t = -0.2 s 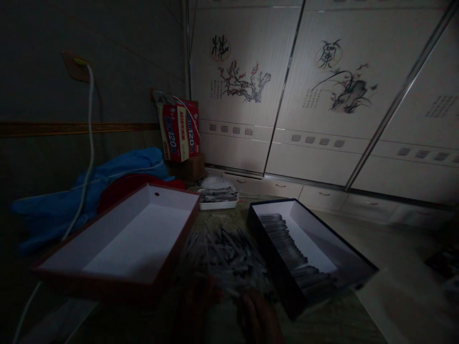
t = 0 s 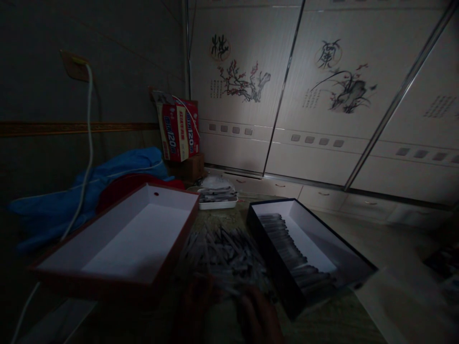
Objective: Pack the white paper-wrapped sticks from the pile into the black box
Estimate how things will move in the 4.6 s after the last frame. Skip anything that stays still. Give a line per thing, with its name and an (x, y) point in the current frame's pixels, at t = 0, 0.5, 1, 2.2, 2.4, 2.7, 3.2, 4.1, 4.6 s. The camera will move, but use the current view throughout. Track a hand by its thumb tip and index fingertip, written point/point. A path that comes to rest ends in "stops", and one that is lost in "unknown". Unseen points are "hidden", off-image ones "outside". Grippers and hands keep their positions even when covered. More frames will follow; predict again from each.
white paper-wrapped sticks: (227, 290) (227, 289) (228, 289) (228, 282) (229, 289) (225, 290) (240, 284) (270, 277) (288, 254)
right hand: (243, 303)/(240, 294) (243, 301)/(237, 300) (244, 299)/(237, 293) (261, 287)/(256, 291) (252, 294)/(247, 288) (242, 308)/(237, 297) unknown

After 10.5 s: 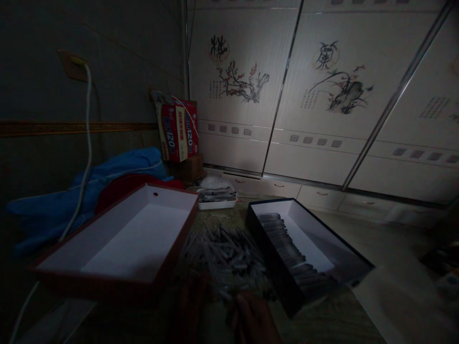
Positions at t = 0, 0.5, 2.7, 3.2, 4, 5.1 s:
white paper-wrapped sticks: (222, 293) (221, 296) (225, 290) (225, 293) (225, 283) (232, 284)
right hand: (239, 295)/(232, 319) (232, 309)/(231, 312) (239, 301)/(233, 304) (236, 302)/(232, 297) (246, 282)/(242, 276) (278, 298)/(270, 300)

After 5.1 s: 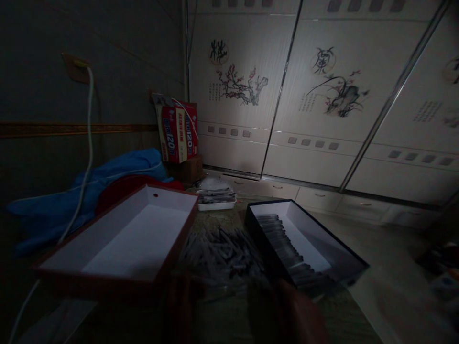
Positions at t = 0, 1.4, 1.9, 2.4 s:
white paper-wrapped sticks: (231, 284) (251, 283) (286, 247) (291, 257)
left hand: (189, 290)/(189, 282) (204, 273)/(207, 260) (220, 301)/(224, 290) (220, 298)/(224, 291)
right hand: (277, 297)/(268, 300) (266, 285)/(258, 297) (290, 253)/(288, 257) (305, 253)/(300, 260)

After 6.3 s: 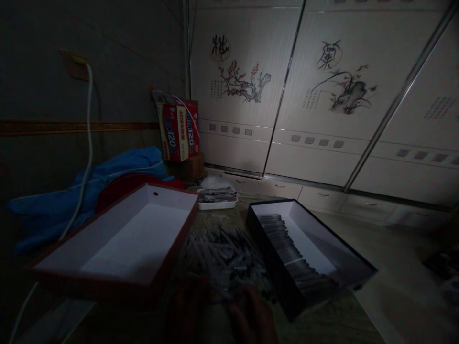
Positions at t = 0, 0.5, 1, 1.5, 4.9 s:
white paper-wrapped sticks: (221, 295) (221, 291) (221, 295) (220, 293) (276, 227)
left hand: (200, 286)/(204, 281) (201, 287)/(205, 283) (200, 292)/(206, 283) (195, 296)/(203, 283) unknown
right hand: (233, 307)/(232, 301) (237, 304)/(233, 302) (235, 306)/(231, 298) (238, 304)/(231, 298) (282, 227)/(280, 226)

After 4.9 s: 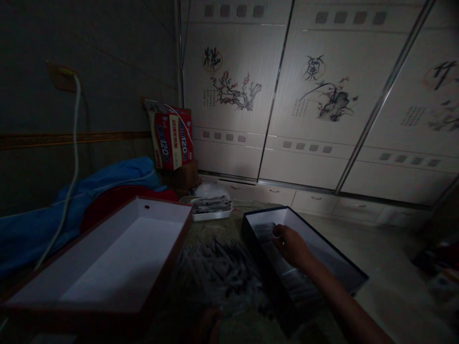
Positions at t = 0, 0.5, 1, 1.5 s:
white paper-wrapped sticks: (271, 238) (259, 228) (265, 230) (265, 230)
right hand: (277, 238)/(275, 236) (256, 237)/(255, 229) (267, 254)/(266, 247) (289, 244)/(287, 238)

